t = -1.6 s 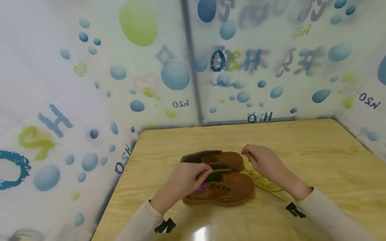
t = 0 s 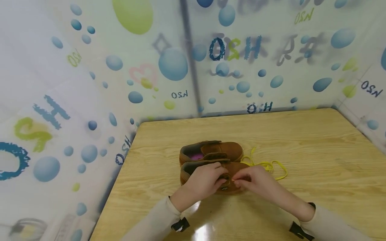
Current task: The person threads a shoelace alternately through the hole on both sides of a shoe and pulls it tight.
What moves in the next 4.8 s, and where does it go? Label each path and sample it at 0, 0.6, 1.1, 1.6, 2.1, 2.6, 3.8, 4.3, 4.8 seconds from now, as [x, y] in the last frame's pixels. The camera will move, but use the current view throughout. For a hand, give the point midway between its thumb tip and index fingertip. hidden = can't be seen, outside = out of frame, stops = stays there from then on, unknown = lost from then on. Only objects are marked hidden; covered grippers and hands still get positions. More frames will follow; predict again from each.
yellow shoelace: [256, 168] [255, 168] [253, 168] [236, 178] [226, 163] [211, 155] [236, 177] stops
left hand: [224, 178] [223, 178] [226, 176] [226, 171] [218, 140] [192, 115] [221, 159] stops
right hand: [230, 183] [228, 182] [225, 179] [225, 182] [227, 182] [228, 178] [224, 157] stops

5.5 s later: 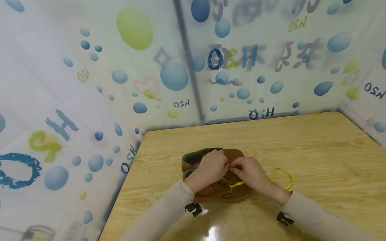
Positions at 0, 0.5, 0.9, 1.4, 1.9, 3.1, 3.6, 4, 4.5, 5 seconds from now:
yellow shoelace: [235, 183] [225, 161] [221, 156] [220, 161] [219, 157] [217, 158] [224, 167] [222, 167] [223, 173] [222, 174]
left hand: [224, 168] [223, 137] [204, 116] [204, 137] [219, 176] [225, 179] [218, 174] [216, 181] [215, 177] [213, 182]
right hand: [226, 169] [226, 170] [226, 170] [225, 168] [220, 181] [224, 180] [221, 182] stops

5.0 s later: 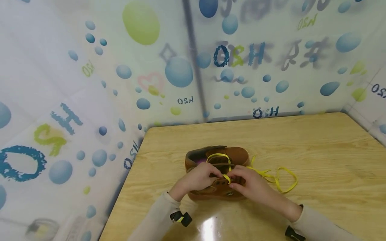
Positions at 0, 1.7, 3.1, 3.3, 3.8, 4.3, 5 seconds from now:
yellow shoelace: [227, 173] [212, 172] [214, 174] [230, 175] [240, 169] [249, 170] [239, 173]
left hand: [217, 181] [171, 145] [191, 152] [203, 160] [211, 178] [219, 171] [218, 173]
right hand: [224, 182] [227, 181] [231, 182] [235, 178] [251, 145] [241, 136] [225, 159]

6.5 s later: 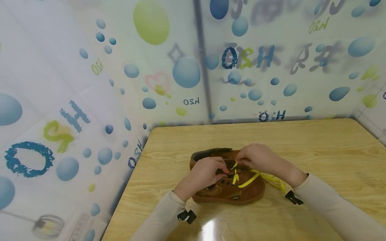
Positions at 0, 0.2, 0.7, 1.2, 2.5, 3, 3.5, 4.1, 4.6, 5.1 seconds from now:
yellow shoelace: [244, 177] [244, 177] [240, 179] [240, 180] [238, 180] [226, 172] [226, 174] [225, 178] [217, 179] [230, 172]
left hand: [224, 177] [224, 176] [226, 169] [227, 167] [229, 170] [204, 166] [202, 176] [202, 164] [209, 170] [220, 177]
right hand: [235, 164] [235, 164] [232, 164] [229, 166] [230, 167] [234, 171] [232, 173] [232, 173] [227, 180] [228, 183]

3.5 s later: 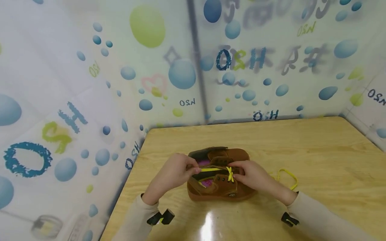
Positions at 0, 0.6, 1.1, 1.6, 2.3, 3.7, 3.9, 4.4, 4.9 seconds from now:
yellow shoelace: [222, 171] [221, 175] [213, 176] [226, 170] [227, 170] [225, 175] [225, 175] [216, 174] [218, 176]
left hand: [199, 174] [198, 161] [205, 167] [216, 174] [223, 180] [217, 178] [214, 180] [193, 167] [209, 172]
right hand: [227, 171] [228, 170] [223, 177] [224, 180] [223, 179] [223, 179] [224, 180] [225, 174] [223, 176]

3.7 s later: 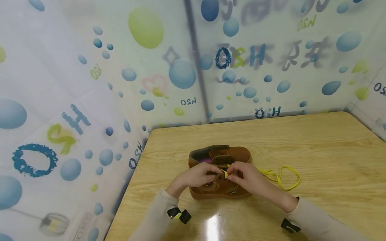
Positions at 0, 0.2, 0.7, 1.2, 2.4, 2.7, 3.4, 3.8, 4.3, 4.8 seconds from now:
yellow shoelace: [225, 173] [225, 173] [216, 172] [218, 174] [215, 174] [214, 173] [213, 171] [206, 173] [214, 167] [217, 163]
left hand: [217, 176] [214, 178] [193, 166] [209, 170] [201, 171] [202, 171] [205, 174] [198, 161] [213, 154] [206, 165]
right hand: [224, 177] [224, 178] [225, 172] [223, 174] [223, 177] [223, 177] [223, 177] [223, 177] [209, 177] [211, 171]

